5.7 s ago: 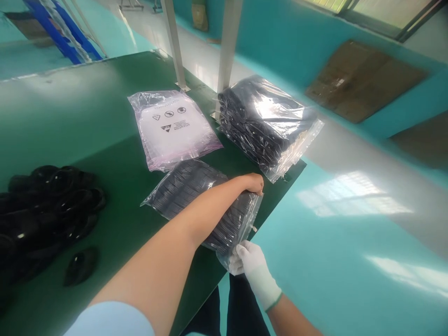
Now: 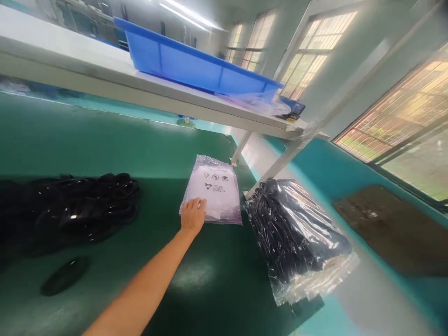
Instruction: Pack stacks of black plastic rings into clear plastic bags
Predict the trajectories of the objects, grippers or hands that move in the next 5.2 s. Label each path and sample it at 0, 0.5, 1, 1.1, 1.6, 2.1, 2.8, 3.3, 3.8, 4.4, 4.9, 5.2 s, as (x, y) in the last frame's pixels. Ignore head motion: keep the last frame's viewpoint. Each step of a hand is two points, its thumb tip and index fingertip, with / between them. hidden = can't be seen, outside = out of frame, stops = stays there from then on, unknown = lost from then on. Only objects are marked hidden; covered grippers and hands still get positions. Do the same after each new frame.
clear plastic zip bag: (214, 191) (203, 209) (128, 298) outside (179, 318) (190, 310) (175, 279) (159, 286) (160, 291) (182, 272) (188, 276) (186, 288)
left hand: (201, 211)/(205, 206) (176, 232)/(187, 227) unknown

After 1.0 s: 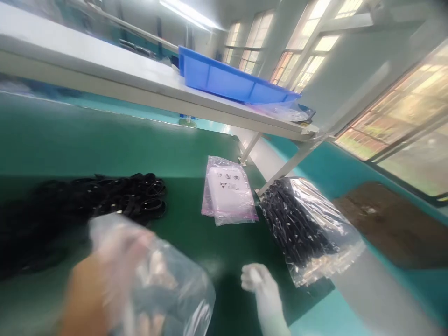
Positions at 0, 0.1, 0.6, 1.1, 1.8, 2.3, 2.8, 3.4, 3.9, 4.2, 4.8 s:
clear plastic zip bag: (188, 272) (171, 302) (224, 292) (230, 287) (213, 263) (200, 268) (201, 272) (216, 258) (225, 259) (221, 271) (225, 281)
right hand: (253, 275)/(246, 275) (256, 275)/(249, 253) (256, 277)/(247, 262) (270, 280)/(264, 278) (254, 287)/(241, 292) (245, 286)/(242, 288) (248, 291)/(243, 291) (259, 288)/(262, 294) (230, 297)/(224, 289) (238, 321)/(231, 297) (273, 308)/(256, 296)

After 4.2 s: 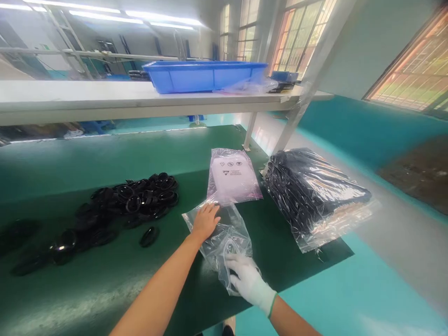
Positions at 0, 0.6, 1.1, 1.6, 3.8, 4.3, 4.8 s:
clear plastic zip bag: (224, 243) (227, 251) (228, 266) (218, 254) (245, 233) stops
pile of black plastic rings: (122, 207) (122, 207) (122, 207) (122, 207) (145, 212) (134, 221) (120, 228)
left hand: (216, 219)/(218, 210) (225, 218)/(225, 207) (235, 231)/(236, 215) (226, 243)/(231, 225) (157, 174)/(157, 179) (159, 197)/(162, 198) (146, 206)/(154, 195)
right hand: (236, 276)/(229, 259) (262, 265)/(253, 259) (260, 313)/(258, 305) (243, 195)/(242, 197) unknown

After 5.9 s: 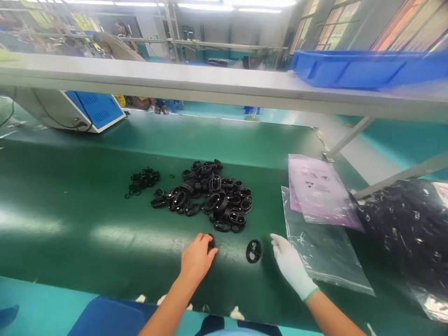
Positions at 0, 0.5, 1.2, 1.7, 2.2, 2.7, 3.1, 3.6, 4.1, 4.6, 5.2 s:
stack of black plastic rings: (209, 245) (223, 245) (244, 254) (243, 255) (240, 252) stops
small bundle of black rings: hidden hidden (222, 225) (222, 226) (227, 252) hidden hidden hidden hidden hidden hidden
small bundle of black rings: hidden hidden hidden hidden hidden hidden hidden hidden (220, 226) (212, 221) (219, 255)
left hand: (211, 247)/(210, 240) (221, 266)/(223, 237) (245, 275)/(241, 244) (235, 246)/(234, 233) (224, 263)/(227, 244) (235, 277)/(235, 244) (227, 259)/(229, 238) (215, 230)/(215, 226) (234, 247)/(228, 252) (215, 226)/(210, 226) (219, 249)/(216, 253)
right hand: (272, 246)/(266, 234) (246, 257)/(246, 239) (251, 258)/(246, 244) (245, 260)/(243, 247) (245, 259)/(242, 247) (246, 258)/(245, 247) (240, 260)/(244, 251) (240, 260)/(243, 253) (240, 259)/(244, 252) (234, 260)/(245, 251) (234, 259)/(244, 251)

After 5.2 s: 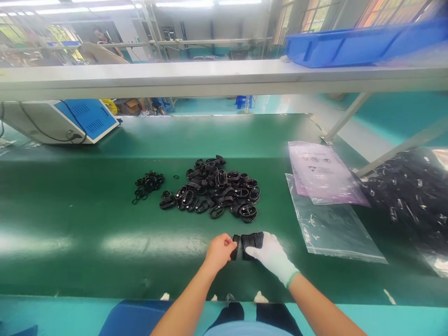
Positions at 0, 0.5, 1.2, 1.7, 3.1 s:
stack of black plastic rings: (252, 245) (250, 245) (249, 244) (251, 245) (292, 249)
left hand: (234, 241)/(232, 245) (241, 245)/(237, 249) (239, 245)/(238, 248) (242, 264)/(241, 233) (274, 239)/(274, 226)
right hand: (250, 249)/(259, 240) (251, 248)/(260, 238) (247, 250)/(267, 231) unknown

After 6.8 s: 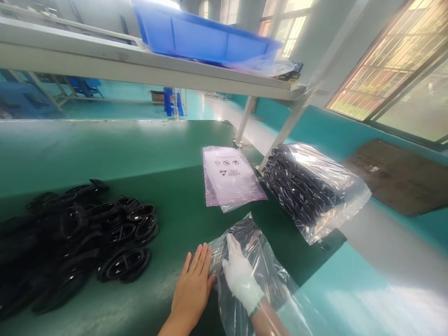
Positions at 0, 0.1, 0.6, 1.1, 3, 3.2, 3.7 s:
clear plastic zip bag: (259, 285) (261, 283) (261, 278) (271, 287) (260, 279) stops
stack of black plastic rings: (231, 245) (231, 243) (239, 237) (239, 238) stops
small bundle of black oval rings: hidden hidden hidden hidden hidden outside (97, 330)
left hand: (211, 273)/(213, 251) (211, 273)/(213, 251) (208, 261)/(210, 240) (205, 258)/(209, 237) (108, 302)/(119, 300) outside outside/(118, 310)
right hand: (226, 259)/(225, 241) (228, 258)/(227, 236) (232, 274)/(233, 244) (235, 257)/(234, 243) outside (151, 298)/(142, 287) (151, 290)/(129, 286)

